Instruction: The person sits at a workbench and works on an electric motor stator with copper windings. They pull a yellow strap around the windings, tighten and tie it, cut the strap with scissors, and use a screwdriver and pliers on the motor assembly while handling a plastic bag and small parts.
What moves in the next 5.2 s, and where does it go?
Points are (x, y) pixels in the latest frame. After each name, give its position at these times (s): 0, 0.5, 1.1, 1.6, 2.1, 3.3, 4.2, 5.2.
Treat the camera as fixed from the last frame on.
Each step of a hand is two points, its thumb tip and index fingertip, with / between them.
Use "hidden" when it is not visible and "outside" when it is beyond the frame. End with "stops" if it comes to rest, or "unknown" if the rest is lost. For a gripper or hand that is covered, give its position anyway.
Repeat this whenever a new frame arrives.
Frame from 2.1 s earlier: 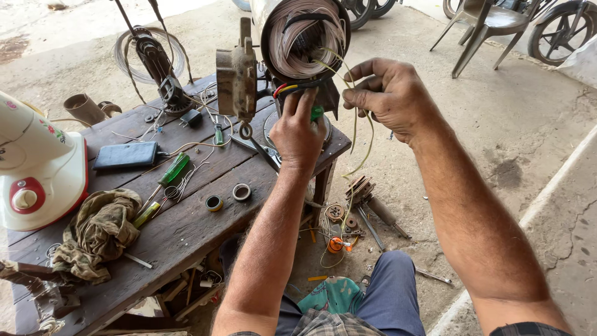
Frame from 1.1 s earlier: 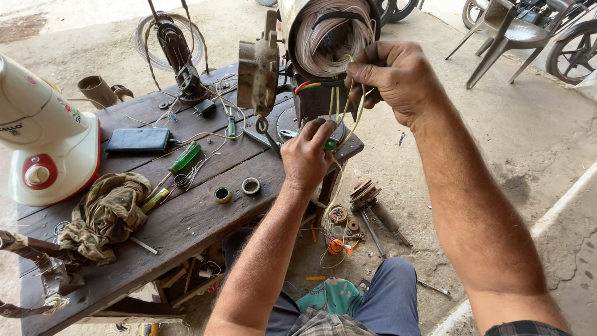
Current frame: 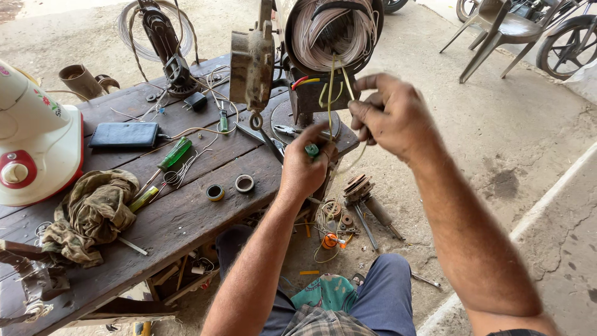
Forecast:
yellow strap: (341, 98) (338, 140) (337, 141) (348, 98) (327, 102) (339, 119) (332, 123) (323, 115)
small tool with short green handle: (312, 150) (302, 136) (301, 155) (299, 123) (309, 141) (298, 146) (288, 144) (297, 147)
left hand: (331, 144)/(328, 122) (322, 137)/(329, 127) (331, 153)/(336, 140) (326, 109)/(328, 118) (335, 119)/(334, 126) (324, 128)/(324, 134) (314, 125)/(316, 129) (326, 133)/(325, 138)
right hand: (356, 104)/(355, 91) (352, 190)/(343, 185) (345, 186)/(342, 180) (337, 85)/(340, 57) (343, 81)/(340, 59) (383, 78)/(388, 83) (333, 44)/(369, 57) (332, 93)/(345, 110)

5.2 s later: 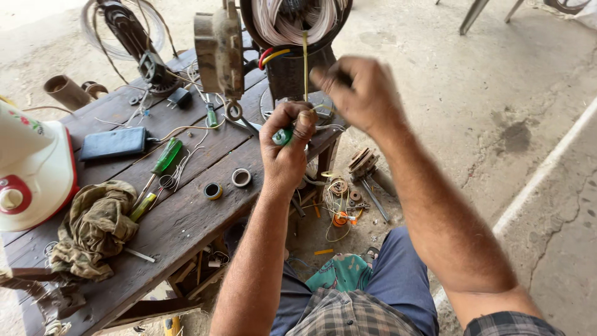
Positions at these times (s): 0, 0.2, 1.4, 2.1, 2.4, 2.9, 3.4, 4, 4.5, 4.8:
yellow strap: (306, 98) (310, 108) (310, 87) (317, 83) (317, 86) (318, 103) (318, 90) (310, 63) (310, 73) (308, 73)
small tool with short green handle: (283, 136) (295, 158) (277, 103) (289, 98) (288, 101) (262, 114) (220, 8) (252, 152) (230, 161) (221, 156)
left hand: (311, 117)/(312, 122) (326, 143)/(323, 141) (300, 89)/(303, 79) (319, 93)/(327, 92) (317, 92)/(325, 87) (288, 89)/(294, 93) outside (278, 138)/(277, 122) (246, 157)/(232, 145) (287, 146)/(286, 138)
right hand: (313, 71)/(331, 87) (299, 87)/(312, 99) (321, 90)/(314, 119) (332, 87)/(339, 125) (330, 93)/(336, 123) (337, 116)/(337, 114) (328, 128)/(323, 132) (294, 115)/(282, 95) (355, 43)/(332, 56) (337, 26)/(324, 50)

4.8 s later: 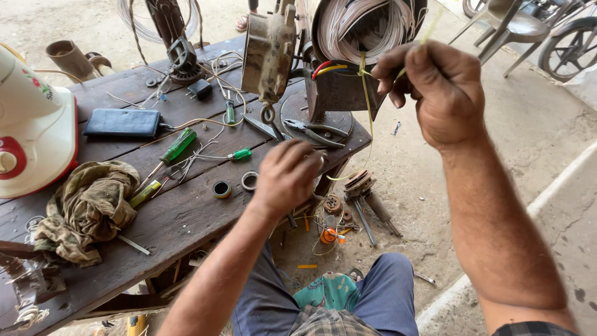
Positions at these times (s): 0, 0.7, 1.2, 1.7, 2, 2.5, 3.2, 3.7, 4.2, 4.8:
yellow strap: (368, 93) (369, 80) (369, 86) (365, 97) (369, 106) (364, 114) (364, 96) (352, 92) (357, 87) (354, 86)
left hand: (316, 158)/(317, 150) (367, 133)/(366, 123) (368, 131)/(381, 123) (361, 104)/(365, 94) (360, 109)/(363, 100) (360, 106)/(364, 99) (365, 92)/(367, 94) (351, 97)/(352, 104) (365, 122)/(357, 120) (356, 128)/(352, 125)
right hand: (412, 56)/(387, 75) (388, 85)/(401, 74) (371, 95)/(373, 108) (386, 56)/(374, 72) (382, 54)/(369, 69) (379, 51)/(366, 66) (368, 139)/(370, 130) (371, 120)/(379, 111) (358, 91)/(366, 71) (351, 84)/(363, 71)

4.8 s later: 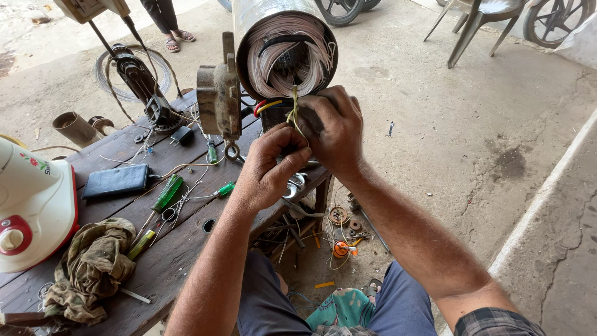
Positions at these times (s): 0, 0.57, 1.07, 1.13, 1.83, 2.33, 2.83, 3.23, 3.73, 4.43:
yellow strap: (296, 117) (271, 113) (274, 133) (278, 132) (313, 103) (336, 107) (360, 106) (358, 104) (336, 116) (309, 132)
left hand: (305, 155)/(302, 152) (257, 135)/(252, 140) (289, 141)/(282, 148) (291, 140)/(282, 148) unknown
right hand: (295, 114)/(302, 101) (296, 123)/(304, 108) (282, 100)/(295, 72) (282, 98)/(295, 71) (324, 100)/(324, 95) (409, 110)/(424, 122) (488, 116)/(462, 138) (472, 80)/(459, 97) (428, 131)/(420, 151) (272, 188)/(269, 162)

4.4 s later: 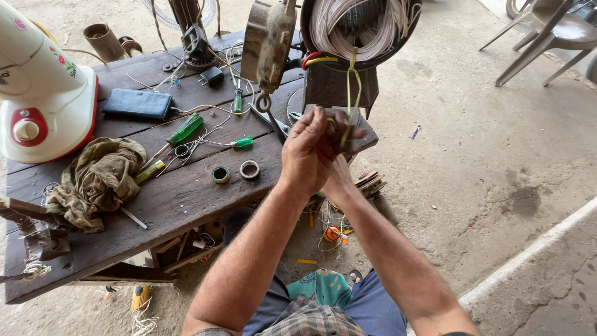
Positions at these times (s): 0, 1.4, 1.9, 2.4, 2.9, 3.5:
yellow strap: (353, 103) (354, 79) (358, 77) (355, 79) (307, 167) (297, 184)
large metal scissors: (278, 124) (486, 141) (459, 103) (459, 102) (404, 184) (302, 147)
left hand: (316, 116)/(329, 125) (353, 85)/(361, 87) (355, 89)/(361, 82) (353, 88)/(360, 83) (307, 161)/(312, 162) (281, 187)/(292, 184)
right hand: (293, 152)/(297, 125) (508, 176)/(507, 175) (477, 138)/(503, 132) (478, 146)/(499, 133) (417, 214)/(432, 215) (311, 165)/(311, 152)

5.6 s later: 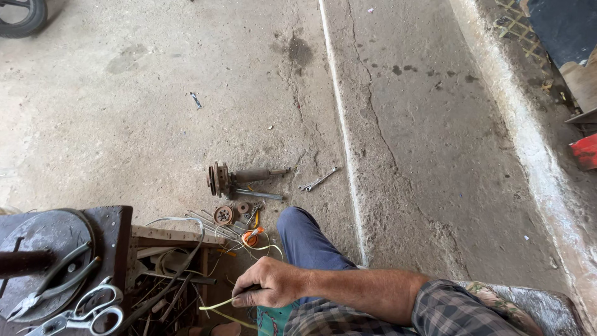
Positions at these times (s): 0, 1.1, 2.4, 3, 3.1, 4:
yellow strap: (222, 304) (274, 223) (211, 308) (230, 299) (229, 296) (246, 286)
small tool with short green handle: hidden (189, 247) (178, 335) (219, 305) (219, 305) (169, 300)
right hand: (238, 308)/(235, 302) (282, 218)/(274, 214) (218, 312)/(219, 304) (223, 301)/(219, 303) (224, 298)/(222, 300) (243, 218)/(235, 219)

